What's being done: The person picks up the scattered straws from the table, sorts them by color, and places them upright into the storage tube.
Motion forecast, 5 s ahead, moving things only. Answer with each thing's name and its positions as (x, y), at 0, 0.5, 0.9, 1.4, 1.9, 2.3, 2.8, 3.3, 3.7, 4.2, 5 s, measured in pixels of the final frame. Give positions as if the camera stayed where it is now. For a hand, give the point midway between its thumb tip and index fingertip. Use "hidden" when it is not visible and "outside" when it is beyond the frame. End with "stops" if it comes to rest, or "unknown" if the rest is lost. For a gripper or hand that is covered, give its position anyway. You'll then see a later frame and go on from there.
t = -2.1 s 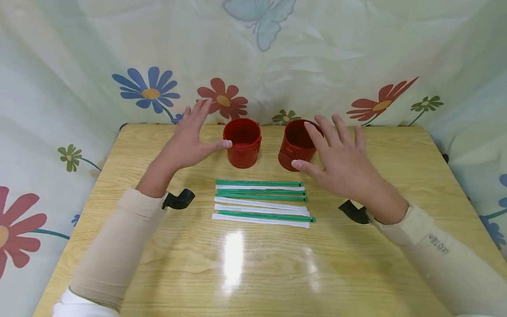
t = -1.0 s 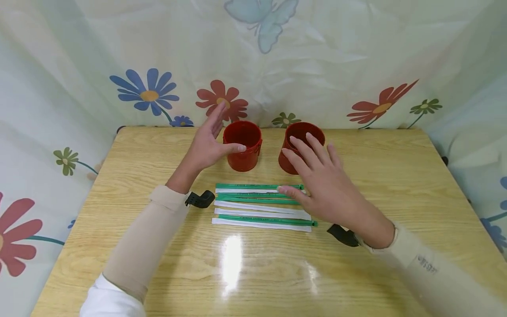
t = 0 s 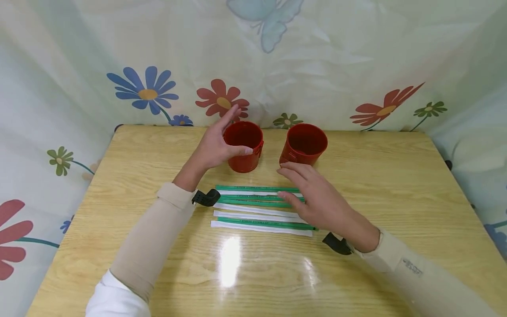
green wrapped straw: (259, 188) (259, 188) (259, 188) (259, 188) (259, 188) (259, 188) (259, 189) (261, 188) (263, 187) (266, 188) (287, 106)
right hand: (289, 184) (292, 183) (294, 187) (294, 187) (298, 183) (306, 184) (309, 186) unknown

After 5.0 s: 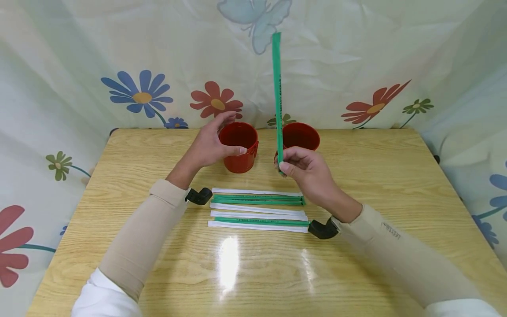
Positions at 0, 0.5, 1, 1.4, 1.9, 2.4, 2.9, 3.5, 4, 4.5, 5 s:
green wrapped straw: (279, 106) (252, 76) (239, 82) (235, 96) (235, 121) stops
green wrapped straw: (258, 197) (258, 197) (258, 197) (258, 197) (258, 197) (258, 197) (258, 197) (258, 197) (262, 187) (267, 175) (269, 137)
right hand: (289, 164) (259, 134) (249, 132) (249, 133) (256, 135) (278, 160) (304, 187) (303, 199) unknown

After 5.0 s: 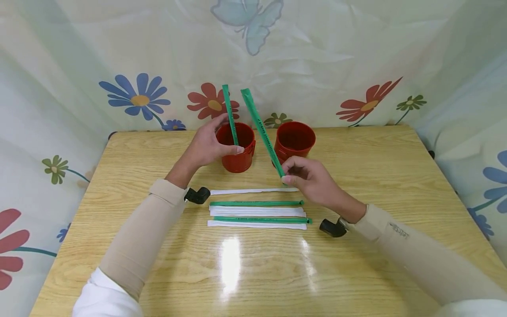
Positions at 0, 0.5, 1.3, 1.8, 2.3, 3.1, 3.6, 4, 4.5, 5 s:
green wrapped straw: (265, 137) (266, 100) (239, 72) (236, 81) (237, 120) stops
green wrapped straw: (257, 203) (257, 203) (257, 203) (257, 203) (257, 203) (257, 203) (257, 203) (257, 203) (260, 191) (262, 154)
right hand: (294, 178) (279, 157) (252, 128) (250, 131) (257, 134) (285, 178) (296, 203) (301, 204) (303, 198) (293, 186)

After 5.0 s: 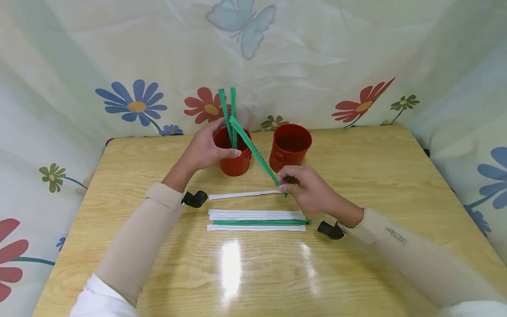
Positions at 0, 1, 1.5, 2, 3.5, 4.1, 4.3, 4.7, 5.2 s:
green wrapped straw: (259, 157) (253, 94) (247, 84) (245, 89) (252, 126) stops
green wrapped straw: (261, 223) (261, 223) (261, 223) (261, 223) (261, 223) (262, 224) (263, 225) (264, 221) (261, 185)
right hand: (291, 187) (265, 145) (255, 131) (253, 132) (295, 215) (297, 223) (300, 223) (301, 221) (293, 203)

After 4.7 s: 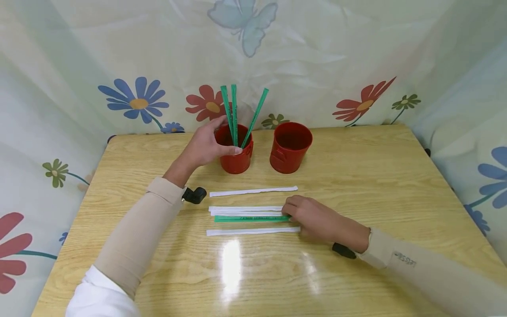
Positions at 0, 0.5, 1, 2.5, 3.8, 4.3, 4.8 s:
green wrapped straw: (264, 218) (261, 183) (257, 131) (227, 123) stops
left hand: (248, 132) (247, 132) (247, 133) (249, 133) (262, 125) (301, 134) (304, 132)
right hand: (301, 219) (293, 201) (278, 169) (248, 137) (295, 193) (293, 185) (296, 193)

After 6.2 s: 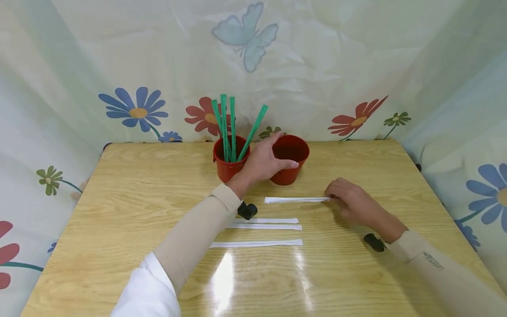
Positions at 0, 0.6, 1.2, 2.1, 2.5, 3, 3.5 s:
white wrapped straw: (304, 200) (320, 130) (310, 101) (287, 134) stops
right hand: (338, 199) (322, 171) (308, 146) (305, 176) (299, 207) (295, 219) (297, 222)

